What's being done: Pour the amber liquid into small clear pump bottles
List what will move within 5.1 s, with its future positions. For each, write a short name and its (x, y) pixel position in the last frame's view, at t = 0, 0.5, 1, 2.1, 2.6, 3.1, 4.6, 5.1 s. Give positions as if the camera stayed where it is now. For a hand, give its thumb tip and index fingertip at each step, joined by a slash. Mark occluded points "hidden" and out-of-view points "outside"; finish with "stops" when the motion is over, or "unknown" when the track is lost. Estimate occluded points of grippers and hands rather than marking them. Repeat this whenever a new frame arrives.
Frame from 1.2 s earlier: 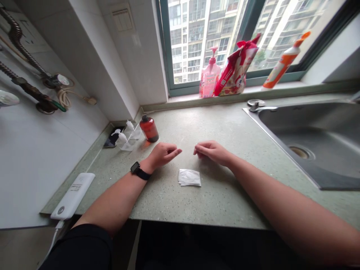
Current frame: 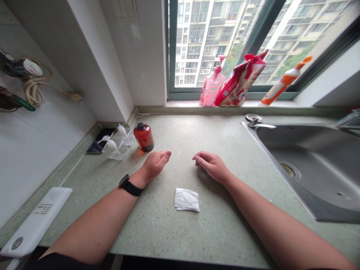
amber bottle: (144, 138) (144, 138) (137, 135) (189, 148) (190, 149) (190, 149) (211, 142) (210, 140)
black bottle cap: (140, 126) (140, 126) (130, 124) (191, 138) (197, 139) (197, 140) (222, 154) (222, 153)
left hand: (171, 153)/(162, 165) (148, 137)/(128, 124) (147, 135)/(134, 129) (200, 157)/(189, 137) (199, 158)/(189, 137) (199, 159)/(189, 138) (216, 147)/(207, 131) (214, 146)/(206, 130)
right hand: (194, 158)/(193, 163) (195, 159)/(190, 157) (194, 159)/(190, 157) (190, 137)/(196, 139) (194, 140)/(194, 132) (198, 143)/(192, 139) (222, 158)/(219, 152) (223, 158)/(222, 154)

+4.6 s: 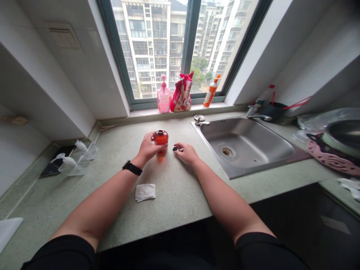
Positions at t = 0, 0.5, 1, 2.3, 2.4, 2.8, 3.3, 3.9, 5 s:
small clear square bottle: (75, 168) (75, 168) (75, 168) (130, 151) (133, 154) (137, 158) stops
white pump head with tube: (67, 160) (67, 160) (67, 160) (140, 145) (144, 149) (147, 152) stops
left hand: (167, 145)/(160, 134) (167, 144)/(160, 133) (146, 149)/(139, 138) (138, 157)/(130, 145) (141, 159)/(134, 147) (145, 164)/(137, 149) (145, 165)/(140, 150) (144, 164)/(138, 149) (143, 162)/(137, 148)
right hand: (176, 153)/(173, 149) (177, 152)/(176, 150) (176, 156)/(175, 150) (139, 151)/(143, 143) (139, 152)/(143, 146) (139, 156)/(145, 152) (139, 157)/(143, 153) (140, 159)/(142, 152) (140, 160)/(144, 152)

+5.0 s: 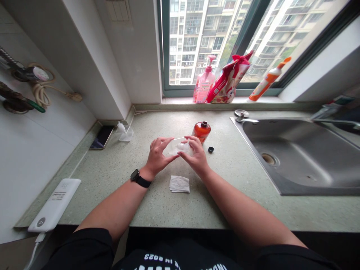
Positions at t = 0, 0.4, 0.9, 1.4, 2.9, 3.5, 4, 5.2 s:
white pump head with tube: (184, 146) (186, 146) (191, 145) (205, 153) (230, 151) (230, 152) stops
left hand: (179, 155)/(174, 138) (177, 153)/(173, 138) (174, 152)/(170, 136) (175, 153)/(173, 138) (176, 153)/(172, 137) (176, 153)/(172, 137) (176, 152)/(170, 137) (173, 149)/(167, 136)
right hand: (178, 152)/(181, 144) (181, 148)/(185, 144) (190, 149)/(191, 141) (201, 155)/(200, 152) (227, 155)/(226, 151) (226, 158)/(224, 149) (225, 152)/(225, 148) (197, 138)/(210, 123)

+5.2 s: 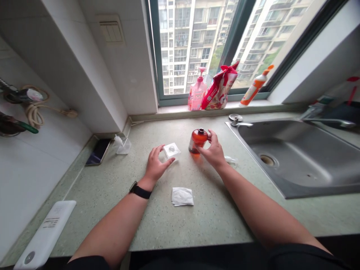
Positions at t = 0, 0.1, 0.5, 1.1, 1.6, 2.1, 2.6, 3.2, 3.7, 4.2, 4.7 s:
amber bottle: (198, 142) (197, 141) (196, 142) (196, 141) (196, 141) (192, 143) stops
left hand: (173, 158)/(165, 146) (173, 159)/(165, 146) (173, 159)/(167, 147) (173, 162)/(166, 148) (175, 161)/(166, 150) (177, 162)/(168, 147) stops
right hand: (195, 146)/(207, 130) (196, 146)/(205, 130) (191, 146)/(203, 131) (189, 146)/(201, 135) (191, 148)/(199, 135) (192, 149)/(194, 136) stops

